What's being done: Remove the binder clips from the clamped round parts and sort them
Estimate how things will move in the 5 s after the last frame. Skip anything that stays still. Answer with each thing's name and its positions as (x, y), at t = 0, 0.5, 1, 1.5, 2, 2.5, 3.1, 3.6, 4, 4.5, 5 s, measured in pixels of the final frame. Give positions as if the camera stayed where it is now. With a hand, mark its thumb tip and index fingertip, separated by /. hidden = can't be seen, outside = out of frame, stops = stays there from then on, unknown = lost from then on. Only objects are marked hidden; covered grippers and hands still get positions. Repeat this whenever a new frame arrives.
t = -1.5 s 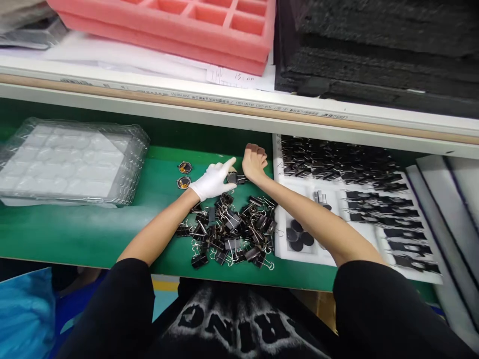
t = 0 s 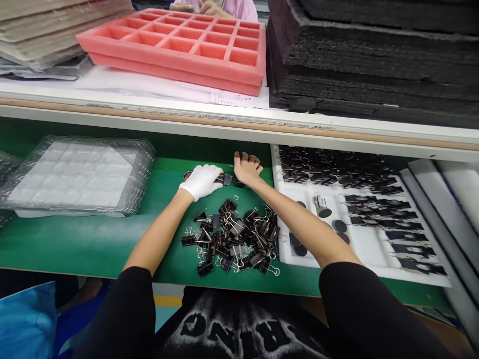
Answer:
round part clamped with binder clips: (228, 179) (232, 181) (237, 180) (275, 201) (391, 233) (386, 232) hidden hidden hidden hidden hidden
round metal watch case: (189, 189) (189, 189) (189, 189) (189, 189) (189, 189) (189, 189) (190, 192) (190, 194) (225, 184) (224, 185) (229, 187)
black round disc: hidden hidden hidden hidden hidden hidden hidden (329, 224) (253, 185) (227, 184) (229, 186)
left hand: (221, 184)/(220, 175) (227, 184)/(229, 173) (233, 177)/(233, 172) (238, 168)/(233, 192) (234, 169)/(232, 180) (231, 171)/(231, 181) (204, 175)/(209, 181) (193, 200)/(190, 184) (226, 192)/(225, 173) (230, 193)/(230, 174) (199, 175)/(198, 168)
right hand: (236, 154)/(239, 154) (244, 157)/(243, 153) (249, 148)/(235, 160) (285, 204)/(279, 195) (382, 230)/(375, 226) (379, 235)/(378, 228) (320, 213)/(317, 198) (331, 228)/(322, 221) (254, 187)/(250, 186) (239, 188)/(228, 191) (238, 201)/(239, 203)

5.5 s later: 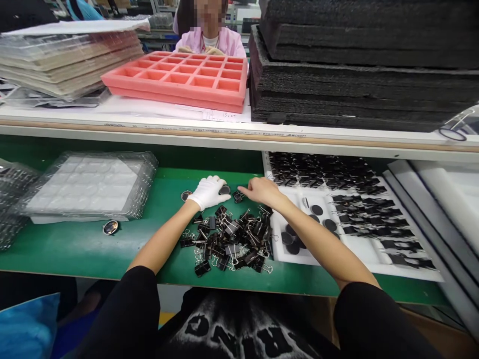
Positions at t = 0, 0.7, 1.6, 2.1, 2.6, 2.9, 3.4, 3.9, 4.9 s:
round metal watch case: (225, 190) (225, 193) (225, 191) (226, 192) (229, 189) (230, 191) (233, 194) stops
black round disc: (225, 189) (224, 192) (225, 191) (226, 192) (229, 188) (230, 191) (233, 193) stops
black binder clip: (239, 195) (239, 197) (233, 189) (222, 186) (222, 188) (222, 191) (225, 194) (227, 194) (227, 190)
black binder clip: hidden hidden hidden (246, 206) (240, 193) (240, 193) (243, 194) stops
right hand: (239, 187)/(248, 193) (242, 171)/(244, 171) (240, 172)/(240, 176) (247, 198)/(246, 202) (241, 188)/(239, 186) (236, 170)/(236, 169) (243, 170)/(242, 168) (244, 170)/(243, 170) (246, 164)/(242, 168)

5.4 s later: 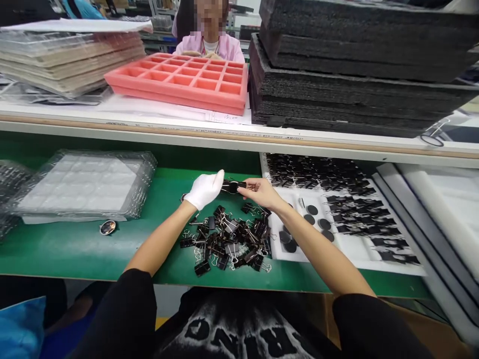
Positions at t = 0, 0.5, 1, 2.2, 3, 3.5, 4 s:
round metal watch case: (233, 186) (240, 191) (328, 220) hidden hidden hidden hidden
round metal watch case: (184, 198) (184, 198) (184, 198) (184, 198) (215, 191) (214, 192) (219, 189)
black round disc: hidden hidden hidden (313, 210) (225, 191) (215, 191) (218, 188)
left hand: (222, 173)/(216, 190) (238, 186)/(232, 189) (244, 196)/(245, 184) (184, 191)/(188, 186) (214, 199)/(218, 180) (219, 198)/(215, 177) (223, 196)/(217, 177)
right hand: (235, 189)/(240, 193) (242, 193)/(247, 199) (331, 226)/(329, 218) (319, 217)/(309, 209) (222, 191)/(225, 190) (214, 187)/(223, 186) (247, 198)/(246, 198)

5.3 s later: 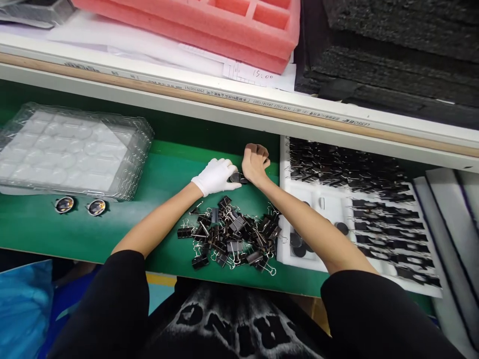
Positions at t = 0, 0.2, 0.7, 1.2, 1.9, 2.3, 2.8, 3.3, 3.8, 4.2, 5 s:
round metal watch case: (234, 178) (234, 178) (230, 179) (236, 177) (239, 178) (245, 179) (241, 174) (236, 180) (237, 182) (388, 220) (400, 269)
black round disc: (234, 177) (234, 177) (230, 180) (236, 177) (239, 178) (245, 179) (241, 174) hidden hidden hidden hidden
black binder clip: (243, 178) (243, 178) (237, 175) (229, 173) (229, 176) (236, 178) (232, 174) hidden hidden hidden hidden
black binder clip: hidden hidden (270, 202) (253, 179) (250, 181) (252, 180) (251, 175) (246, 180) (249, 183) hidden hidden
left hand: (239, 184)/(233, 174) (239, 184)/(233, 173) (233, 190)/(238, 170) (229, 180)/(236, 172) (235, 185)/(231, 172) (240, 186)/(236, 172) (241, 178)/(235, 174) (235, 172)/(224, 182) (236, 173)/(232, 180) (236, 172)/(237, 171) (237, 173)/(238, 173)
right hand: (248, 147)/(245, 147) (247, 146)/(243, 147) (269, 202)/(270, 203) (258, 175)/(257, 176) (253, 148)/(251, 148) (262, 150)/(255, 151) (253, 156)/(246, 153) (241, 184)/(239, 178) (245, 186)/(242, 178) (387, 226)/(373, 216) (390, 263)/(384, 254)

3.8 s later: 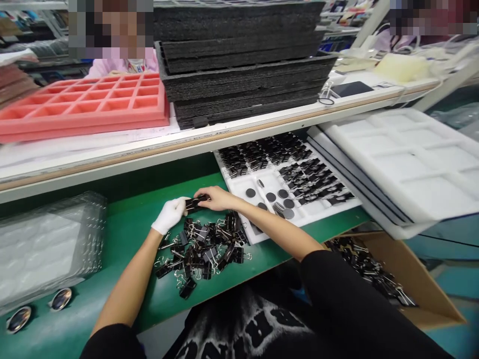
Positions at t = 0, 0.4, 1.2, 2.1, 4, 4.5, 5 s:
round metal watch case: (193, 203) (290, 177) (329, 203) hidden hidden hidden hidden
round metal watch case: (61, 298) (61, 298) (61, 298) (61, 298) (121, 277) (156, 220) (185, 198)
round metal watch case: (19, 319) (19, 319) (19, 319) (19, 319) (114, 290) (132, 247) (146, 211)
black round disc: hidden hidden hidden hidden hidden (263, 191) (227, 187)
left hand: (186, 198)/(190, 204) (187, 197)/(192, 196) (189, 197)/(193, 196) (189, 199)/(194, 198) (129, 281)/(115, 275) (162, 222)/(158, 213) (189, 203)/(187, 190)
right hand: (200, 204)/(195, 199) (287, 181)/(281, 179) (318, 203)/(314, 199) (242, 215)/(241, 211) (260, 195)/(256, 184) (261, 192)/(256, 186) (226, 191)/(219, 185)

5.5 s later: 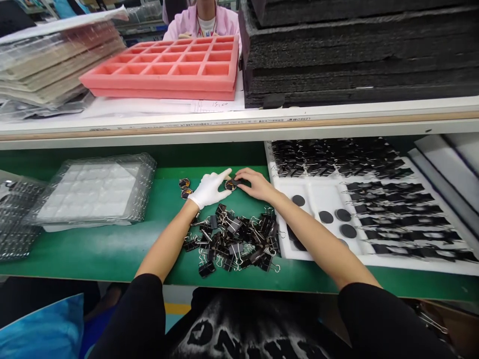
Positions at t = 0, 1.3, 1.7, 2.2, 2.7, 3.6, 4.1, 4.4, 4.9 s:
black round disc: (242, 182) (234, 187) (233, 186) (230, 187) (230, 187) (229, 187) (232, 186) (235, 184) (238, 182)
black binder clip: hidden hidden hidden (238, 210) (240, 191) (244, 185) stops
left hand: (229, 190)/(231, 170) (233, 193)/(232, 175) (233, 194)/(233, 176) (232, 193)/(231, 183) (233, 193)/(231, 183) (233, 194)/(230, 184) (234, 193)/(230, 182) (238, 191)/(235, 179) (242, 191)/(239, 179)
right hand: (239, 184)/(234, 181) (237, 184)/(236, 184) (235, 188)/(236, 185) (232, 215)/(240, 215) (242, 189)/(249, 195) (244, 182)/(249, 185) (237, 159)/(236, 160) (246, 157)/(241, 157) (246, 155)/(242, 156)

